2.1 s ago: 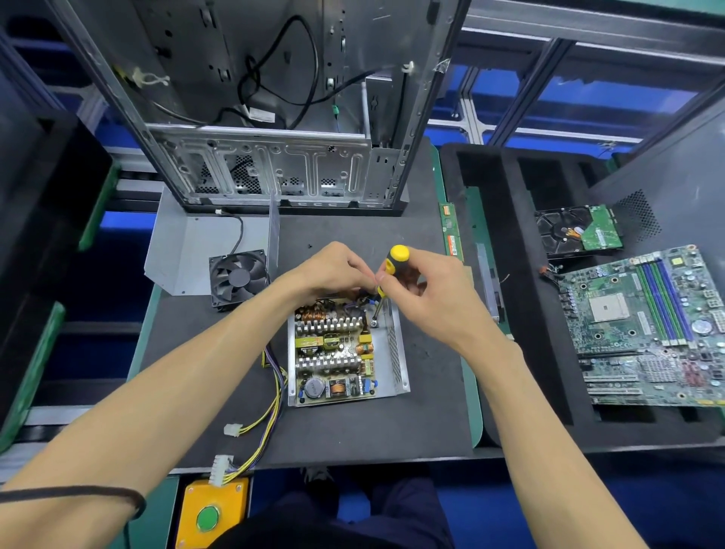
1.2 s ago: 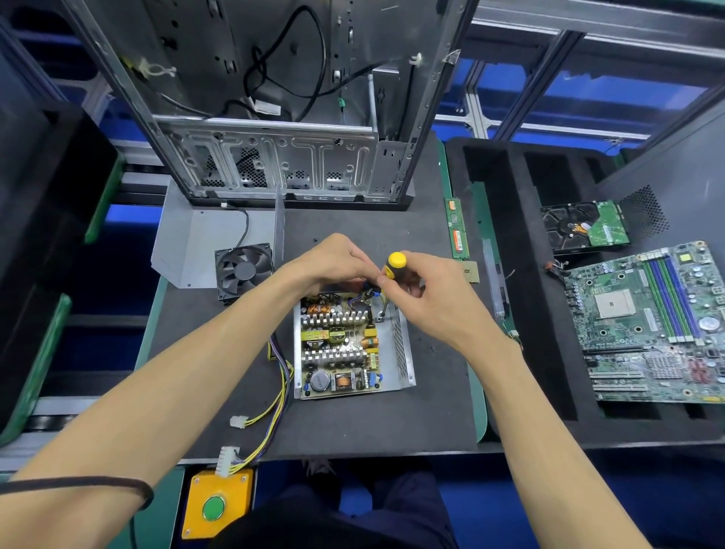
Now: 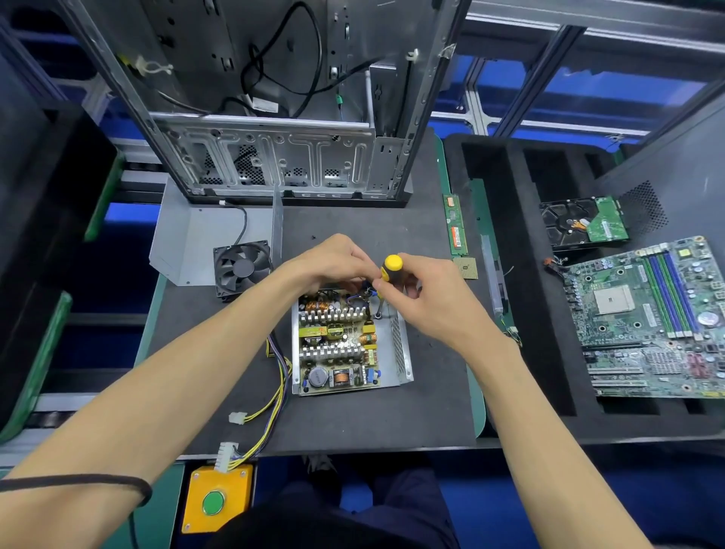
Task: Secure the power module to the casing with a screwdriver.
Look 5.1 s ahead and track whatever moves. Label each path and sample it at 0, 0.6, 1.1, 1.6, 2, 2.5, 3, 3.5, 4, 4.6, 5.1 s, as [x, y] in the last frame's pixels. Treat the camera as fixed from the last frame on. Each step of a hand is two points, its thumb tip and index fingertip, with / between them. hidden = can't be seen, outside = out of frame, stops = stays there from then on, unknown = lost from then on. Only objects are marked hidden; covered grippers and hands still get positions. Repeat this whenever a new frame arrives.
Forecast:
yellow and black screwdriver: [390, 275] [390, 275] [393, 276] [386, 279] [396, 281] [390, 278] [400, 288] stops
left hand: [376, 280]/[380, 282] [408, 280]/[386, 268] [406, 284]/[399, 268] [391, 288]/[398, 274] [393, 286]/[399, 279] [405, 275]/[373, 271] [416, 299]/[395, 275] [414, 295]/[393, 272] [420, 295]/[397, 276] [409, 295]/[408, 285] [414, 302]/[404, 288]
right hand: [375, 282]/[390, 287] [371, 293]/[385, 278] [374, 296]/[389, 293] [374, 295]/[383, 292] [376, 296]/[381, 288] [371, 297]/[392, 304] [393, 304]/[391, 306] [390, 307]/[384, 308] [384, 303]/[394, 300] [380, 303]/[396, 297] [378, 311]/[392, 296]

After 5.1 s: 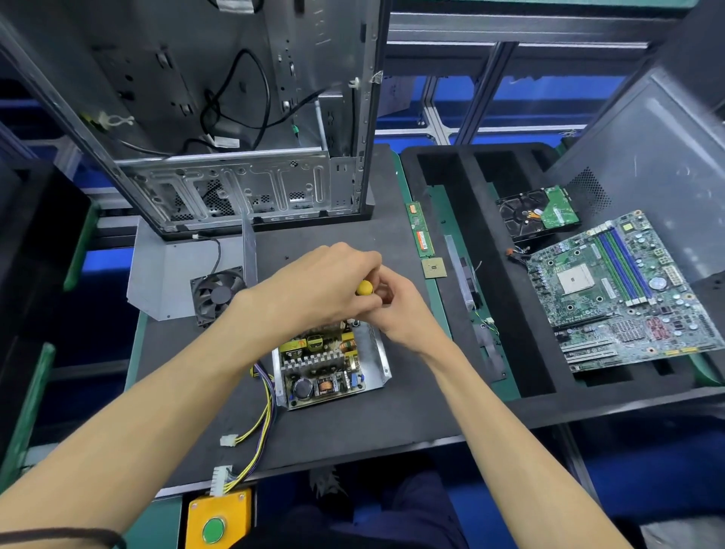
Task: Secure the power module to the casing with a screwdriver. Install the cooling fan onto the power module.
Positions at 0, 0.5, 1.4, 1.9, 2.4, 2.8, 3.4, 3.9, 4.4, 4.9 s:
yellow and black screwdriver: [364, 290] [375, 276] [396, 284] [388, 280] [401, 300] [399, 293] [417, 269] [400, 268] stops
metal power supply module with wires: [328, 353] [328, 353] [329, 345] [332, 348] [326, 345] [341, 346] [387, 339] [373, 340] stops
left hand: [378, 299]/[368, 288] [321, 241]/[337, 243] [365, 308]/[357, 293] [364, 308]/[356, 296] [377, 304]/[367, 315] [363, 298]/[366, 312] [366, 290]/[381, 288] [345, 296]/[360, 296] [345, 294]/[358, 297] [344, 287]/[356, 292]
right hand: [350, 314]/[361, 298] [364, 276]/[368, 281] [359, 282]/[380, 288] [368, 272]/[360, 300] [397, 279]/[374, 300] [370, 288]/[366, 298] [380, 263]/[398, 279] [367, 268]/[387, 284] [366, 268]/[388, 284] [375, 270]/[388, 285]

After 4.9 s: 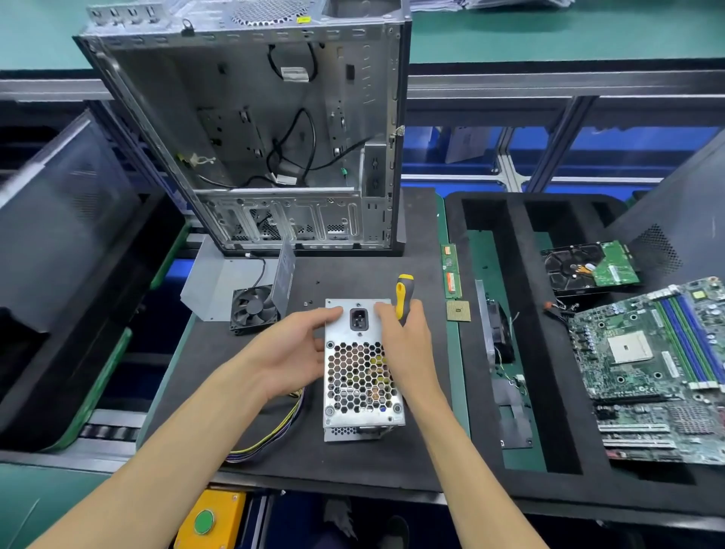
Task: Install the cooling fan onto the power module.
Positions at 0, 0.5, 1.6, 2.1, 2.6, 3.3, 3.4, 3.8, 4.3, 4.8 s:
yellow and black screwdriver: [402, 303] [400, 299] [427, 269] [406, 258] [390, 246] [403, 245] [404, 245] stops
small black screw: [316, 281] [316, 281] [316, 281] hidden hidden [346, 250] [345, 247] [345, 245] hidden hidden
left hand: [347, 314]/[362, 321] [345, 318]/[362, 328] [344, 316]/[355, 318] [301, 281]/[309, 280] [309, 277]/[313, 277] [341, 255]/[338, 248] [338, 251]/[337, 242] [342, 249]/[342, 241] [344, 244]/[343, 243] [353, 245]/[351, 239]
right hand: [381, 304]/[392, 319] [388, 301]/[396, 321] [437, 242]/[413, 261] [411, 237]/[399, 254] [397, 234]/[383, 243] [402, 237]/[395, 245] [401, 237]/[398, 247] [402, 237]/[397, 245] [404, 236]/[397, 244] [409, 237]/[400, 248]

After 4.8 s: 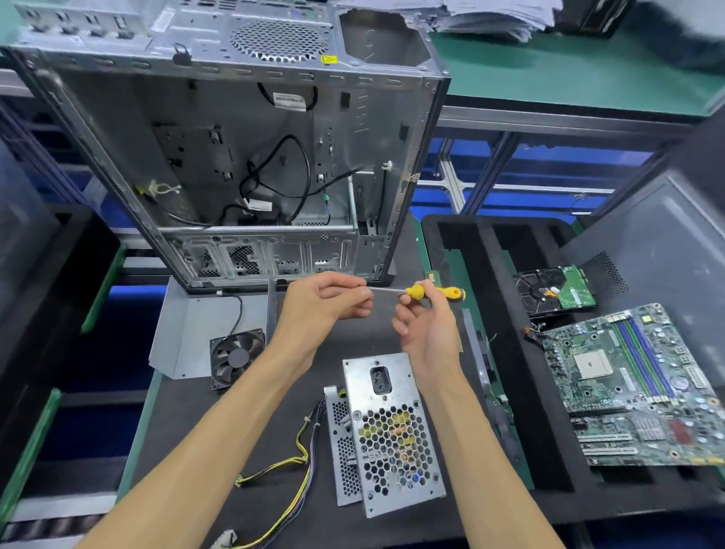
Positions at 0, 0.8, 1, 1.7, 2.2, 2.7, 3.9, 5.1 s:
yellow and black screwdriver: [420, 292] [419, 292] [414, 293] [415, 293] [413, 293] [411, 293] [427, 285] [402, 301]
small black screw: hidden [362, 297] [354, 303] [355, 307] [354, 308] [352, 308] [370, 338] [387, 367]
left hand: [367, 295]/[363, 288] [384, 391]/[384, 387] [381, 394]/[385, 384] [371, 382]/[386, 373] [370, 388]/[383, 374] [364, 383]/[377, 378] [366, 385]/[378, 368] [366, 383]/[378, 368]
right hand: [419, 281]/[413, 295] [413, 282]/[414, 297] [406, 283]/[410, 298] [406, 281]/[412, 299] [404, 283]/[409, 299] [403, 282]/[406, 299] [416, 273]/[419, 285] [381, 307]/[365, 295]

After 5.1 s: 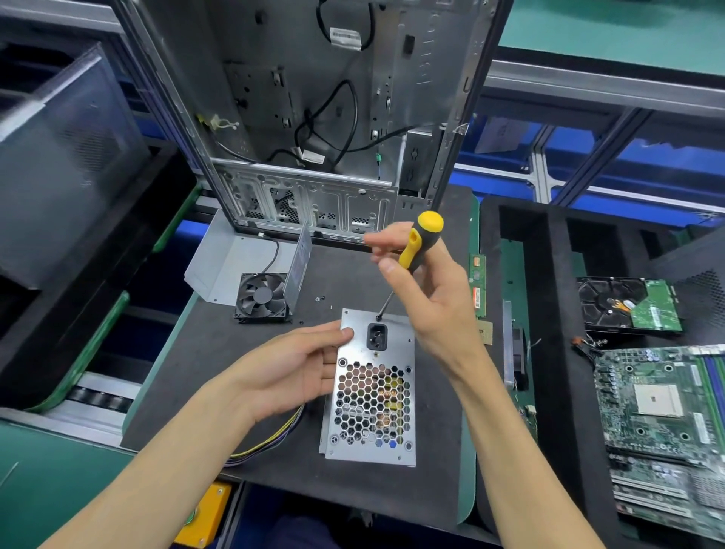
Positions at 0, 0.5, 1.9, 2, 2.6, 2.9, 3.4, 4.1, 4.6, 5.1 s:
yellow and black screwdriver: [410, 254] [393, 256] [385, 264] [381, 266] [387, 262] [392, 263] [390, 267] [393, 262] [410, 274] [410, 273]
left hand: [360, 335]/[380, 327] [359, 336]/[379, 329] [351, 341]/[373, 333] [350, 341]/[371, 334] [350, 342]/[373, 332] [353, 340]/[376, 333] [353, 338]/[375, 330] [352, 338]/[375, 331] [306, 324]/[312, 336] [298, 319]/[300, 318]
right hand: [386, 257]/[371, 238] [390, 226]/[391, 221] [378, 229]/[369, 216] [387, 226]/[355, 219] [396, 221]/[362, 211] [402, 221]/[371, 218] [375, 233]/[388, 230] [409, 219]/[379, 226] [433, 240]/[422, 244] [428, 239]/[426, 246]

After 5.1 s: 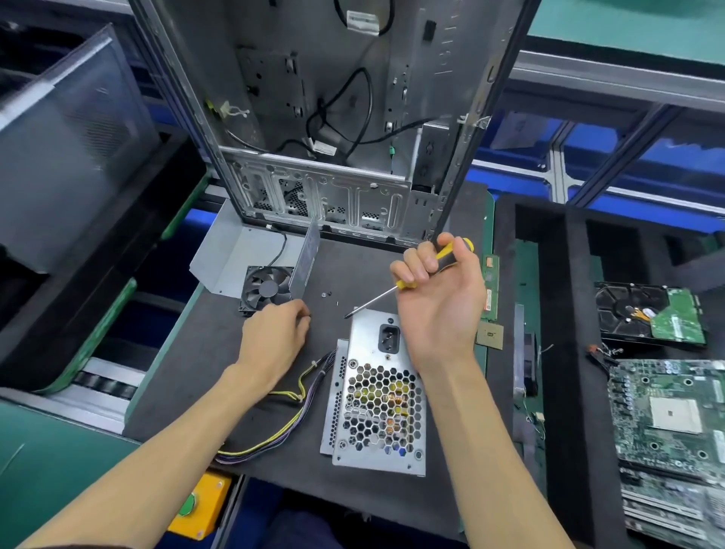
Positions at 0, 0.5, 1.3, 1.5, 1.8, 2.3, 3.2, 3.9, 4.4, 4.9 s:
yellow and black screwdriver: [421, 274] [433, 266] [445, 263] [455, 263] [486, 272] [472, 292] [427, 304] [419, 309] [419, 317] [411, 315]
small black screw: hidden hidden [365, 287] [372, 290] [405, 343] [412, 374] [415, 392] [409, 397] [404, 399] [404, 401]
left hand: [304, 314]/[305, 313] [333, 294]/[332, 286] [361, 294]/[362, 286] [362, 283]/[359, 280] [383, 356]/[371, 351] [378, 369]/[396, 361] stops
right hand: [442, 239]/[439, 245] [460, 234]/[457, 239] [480, 237]/[475, 246] [502, 233]/[493, 243] [535, 219]/[501, 258] [503, 242]/[471, 287] [443, 259]/[399, 258] [433, 262]/[406, 257] [400, 279]/[418, 272] [417, 273]/[390, 275]

